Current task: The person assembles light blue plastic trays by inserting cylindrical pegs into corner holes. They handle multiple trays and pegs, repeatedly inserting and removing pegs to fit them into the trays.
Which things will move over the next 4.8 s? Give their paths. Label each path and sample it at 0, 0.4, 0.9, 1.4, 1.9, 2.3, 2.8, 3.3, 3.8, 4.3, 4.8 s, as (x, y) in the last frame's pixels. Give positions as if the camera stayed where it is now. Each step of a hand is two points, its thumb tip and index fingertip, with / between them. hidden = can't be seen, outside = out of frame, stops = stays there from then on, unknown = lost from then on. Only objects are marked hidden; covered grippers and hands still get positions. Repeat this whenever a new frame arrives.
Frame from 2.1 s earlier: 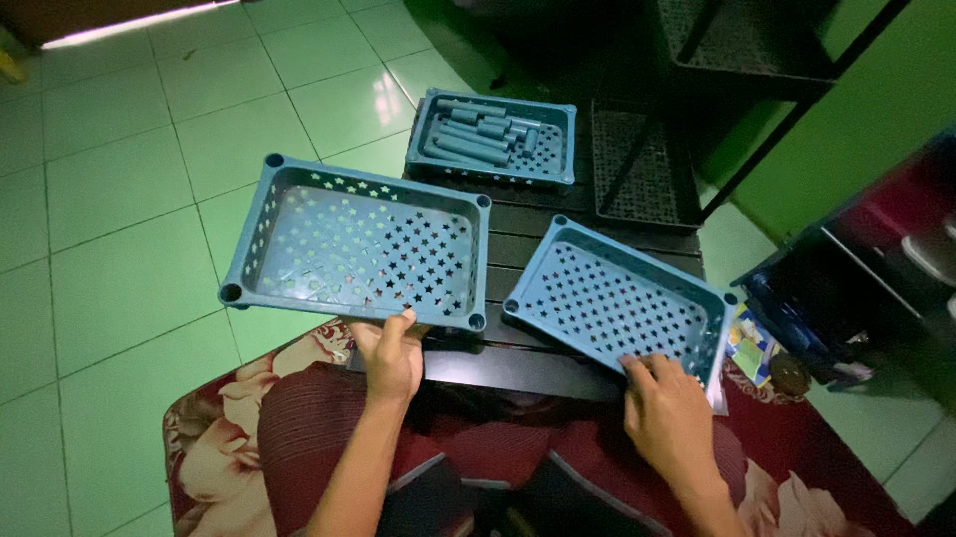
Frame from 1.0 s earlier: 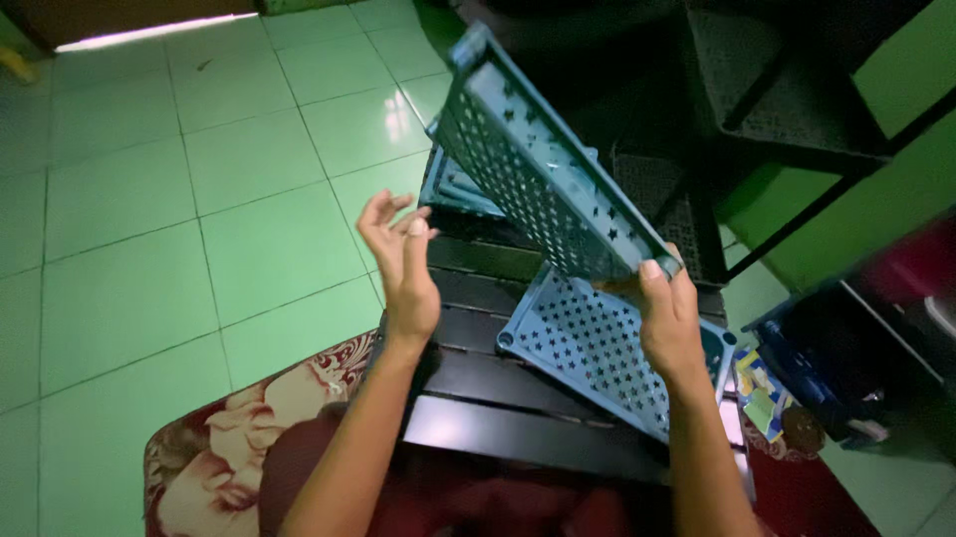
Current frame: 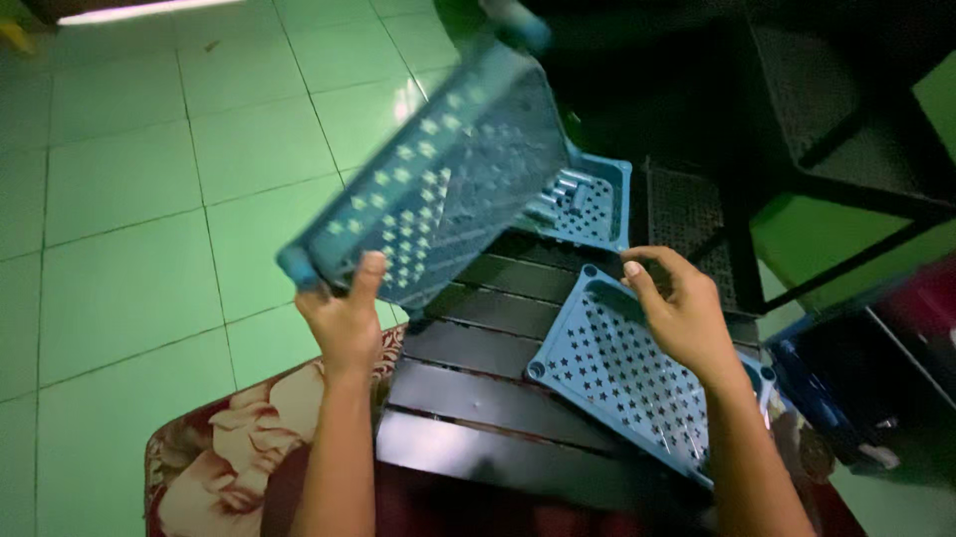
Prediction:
light blue star-perforated tray: (436, 179) (481, 194) (485, 191) (493, 196) (487, 213) (519, 259) (702, 312) (731, 414) (748, 399) (782, 394) (798, 414)
short blue cylindrical peg: hidden hidden hidden hidden (641, 231) (684, 331) (797, 416) (848, 461) (879, 476) (895, 452) outside
left hand: (373, 261)/(349, 250) (413, 268)/(392, 254) (418, 266)/(397, 250) (422, 268)/(404, 254) (425, 276)/(400, 259) (430, 317)/(437, 295) (628, 380)/(618, 365) (738, 382)/(693, 387) (842, 331)/(785, 346) (883, 340)/(898, 271) (895, 354)/(920, 307)
right hand: (630, 268)/(627, 256) (612, 233)/(606, 228) (589, 212)/(595, 191) (574, 210)/(584, 191) (649, 231)/(643, 204) (700, 320)/(676, 309) (814, 422)/(785, 396) (869, 469)/(835, 432) (862, 462)/(866, 433) (882, 436)/(881, 408) outside/(951, 386)

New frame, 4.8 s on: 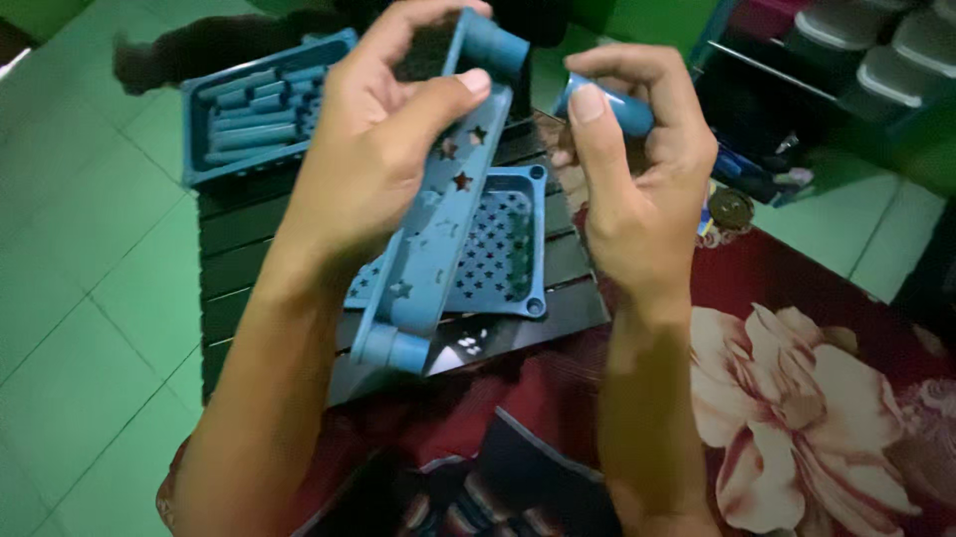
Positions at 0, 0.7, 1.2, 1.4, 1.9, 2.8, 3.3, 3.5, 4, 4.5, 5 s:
light blue star-perforated tray: (441, 201) (514, 254) (553, 264) (562, 262) (553, 266) (541, 273) (539, 261) (546, 259) (553, 275) (551, 278) (553, 296)
short blue cylindrical peg: (606, 106) (647, 128) (667, 137) (672, 136) (664, 145) (658, 149) (663, 143) (666, 142) (670, 161) (669, 165) (677, 178)
left hand: (479, 83)/(487, 12) (573, 140)/(571, 69) (633, 147)/(631, 78) (640, 127)/(641, 77) (632, 83)/(645, 102) (628, 89)/(608, 121) (634, 84)/(615, 112) (633, 87)/(620, 106) (673, 106)/(642, 134) (669, 118)/(642, 136) (680, 145)/(654, 153)
right hand: (584, 102)/(584, 87) (631, 139)/(644, 107) (643, 150)/(661, 114) (652, 150)/(680, 110) (640, 162)/(668, 124) (643, 156)/(657, 130) (656, 147)/(654, 126) (719, 149)/(655, 132) (727, 129)/(667, 167) (736, 117)/(666, 170) (746, 119)/(668, 126)

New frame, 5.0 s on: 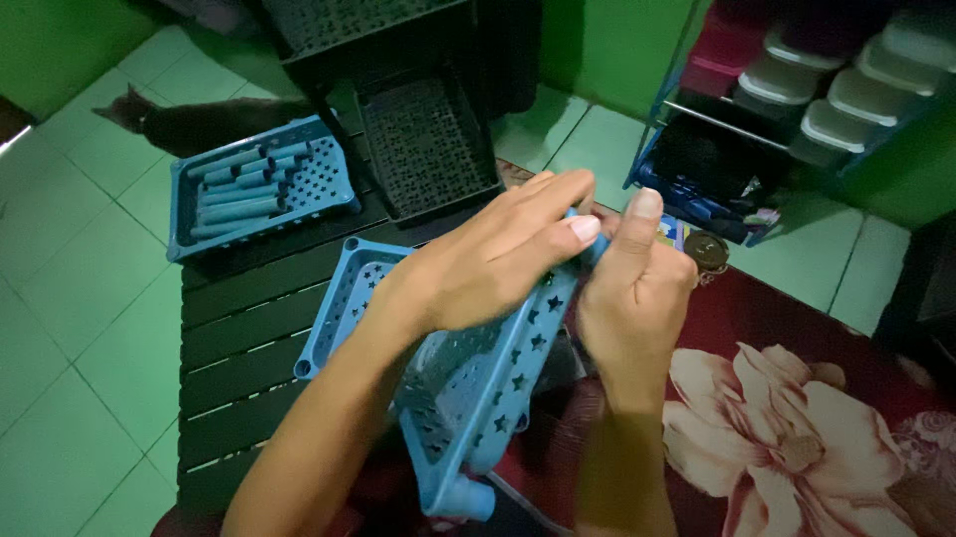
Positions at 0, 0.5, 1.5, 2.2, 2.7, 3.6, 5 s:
light blue star-perforated tray: (485, 365) (492, 352) (478, 341) (475, 302) (379, 256) (113, 240) outside
short blue cylindrical peg: (599, 249) (601, 232) (575, 213) (578, 201) (465, 140) hidden hidden
left hand: (583, 229)/(572, 230) (571, 193)/(552, 215) (537, 174)/(546, 198) (508, 433)/(459, 347) (401, 375)/(317, 317) outside outside
right hand: (644, 201)/(591, 202) (653, 190)/(581, 240) (597, 200)/(566, 236) (596, 181)/(572, 223) (560, 195)/(519, 225) (531, 301)/(565, 262) (392, 242)/(335, 192)

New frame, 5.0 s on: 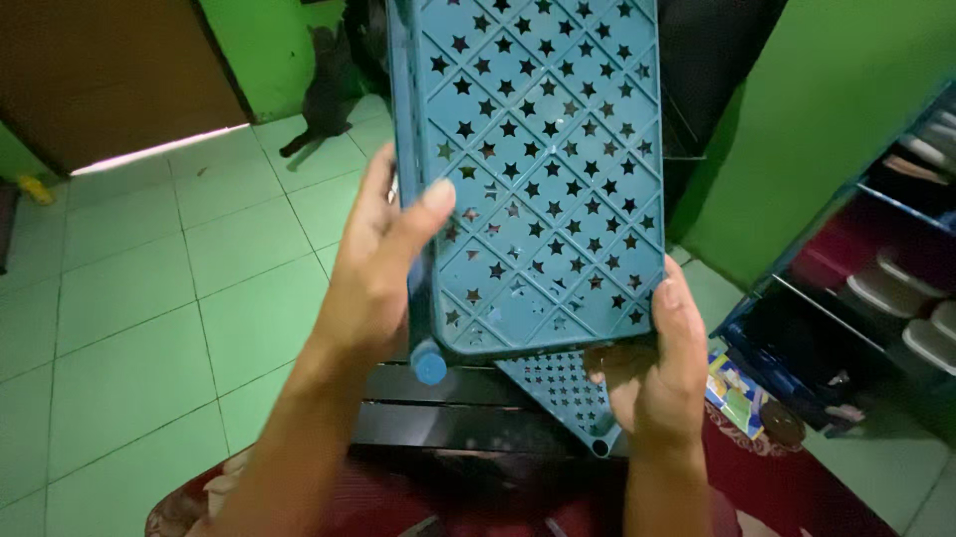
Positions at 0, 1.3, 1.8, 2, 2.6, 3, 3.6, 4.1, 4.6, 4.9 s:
light blue star-perforated tray: (535, 157) (497, 186) (514, 192) (521, 196) (517, 203) (518, 202) (517, 206) (507, 203) (474, 210) (470, 212)
left hand: (440, 195)/(439, 136) (425, 321)/(405, 264) (442, 325)/(422, 270) (446, 324)/(426, 271) (442, 324)/(425, 273) (446, 322)/(425, 270) (444, 325)/(425, 270) (443, 326)/(418, 274) (423, 335)/(400, 281) (415, 338)/(394, 286)
right hand: (675, 279)/(624, 244) (633, 354)/(606, 329) (661, 363)/(627, 340) (662, 379)/(622, 344) (667, 358)/(640, 366) (668, 360)/(635, 343) (668, 362)/(640, 330) (631, 361)/(631, 326) (610, 355)/(600, 327) (613, 357)/(597, 335)

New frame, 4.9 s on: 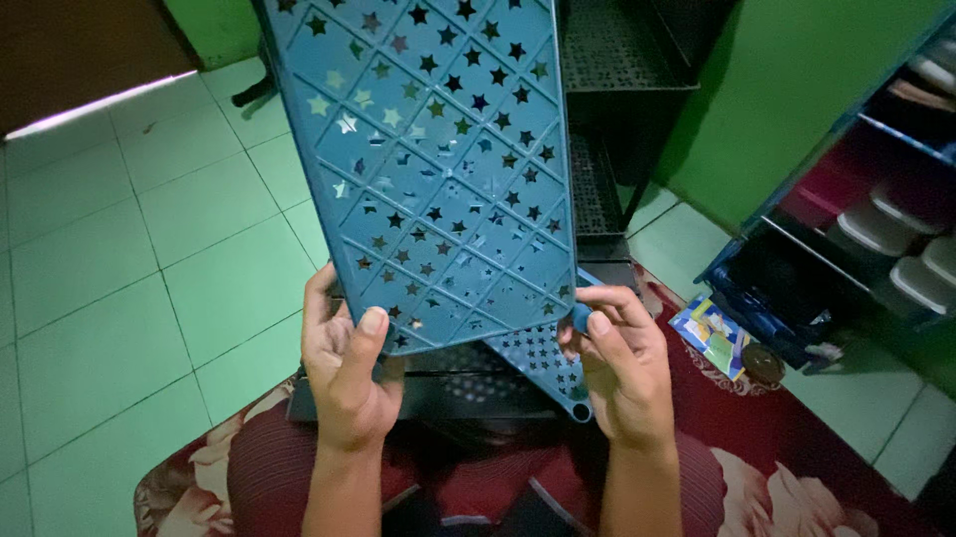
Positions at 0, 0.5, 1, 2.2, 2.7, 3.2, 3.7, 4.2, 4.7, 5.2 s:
light blue star-perforated tray: (430, 164) (440, 171) (416, 172) (502, 186) (465, 211) (315, 151) (306, 134) (305, 130) (341, 134) (319, 137)
short blue cylindrical peg: hidden hidden hidden hidden hidden hidden hidden hidden (528, 264) (497, 288)
left hand: (374, 314)/(350, 254) (387, 319)/(364, 264) (379, 322)/(343, 261) (432, 331)/(410, 272) (390, 301)/(401, 260) (238, 212)/(271, 187) (243, 203)/(271, 178) (247, 208)/(272, 178) (284, 214)/(307, 183) (285, 223)/(316, 182)
right hand: (597, 320)/(581, 296) (597, 314)/(591, 287) (583, 312)/(577, 269) (623, 315)/(616, 272) (577, 303)/(572, 267) (481, 236)/(475, 221) (445, 175)/(440, 177) (454, 190)/(454, 189) (524, 268)/(525, 240) (503, 305)/(502, 280)

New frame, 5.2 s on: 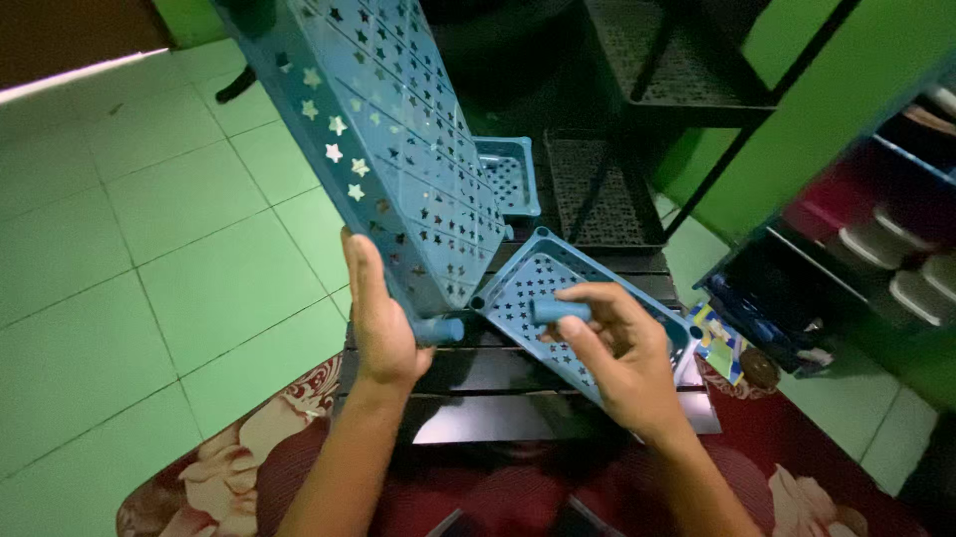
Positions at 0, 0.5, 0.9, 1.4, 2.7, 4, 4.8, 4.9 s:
light blue star-perforated tray: (388, 149) (394, 146) (458, 144) (575, 193) (632, 228) (547, 191) (432, 199) (439, 196)
short blue cylindrical peg: hidden hidden hidden (665, 50) (711, 134) (601, 91) (448, 114) (459, 116)
short blue cylindrical peg: (560, 310) (555, 223) (545, 130) (687, 274) (671, 351) (590, 287) (483, 260) (487, 259)
left hand: (353, 244)/(376, 196) (410, 248)/(406, 222) (464, 277)/(455, 248) (522, 322)/(531, 286) (623, 326)/(615, 306) (540, 268)/(540, 262) (425, 247)/(441, 254) (422, 242)/(442, 245)
right hand: (569, 328)/(564, 301) (552, 241)/(547, 208) (566, 158)/(548, 119) (662, 286)/(649, 241) (646, 362)/(652, 318) (590, 299)/(582, 268) (482, 273)/(476, 250) (484, 272)/(477, 249)

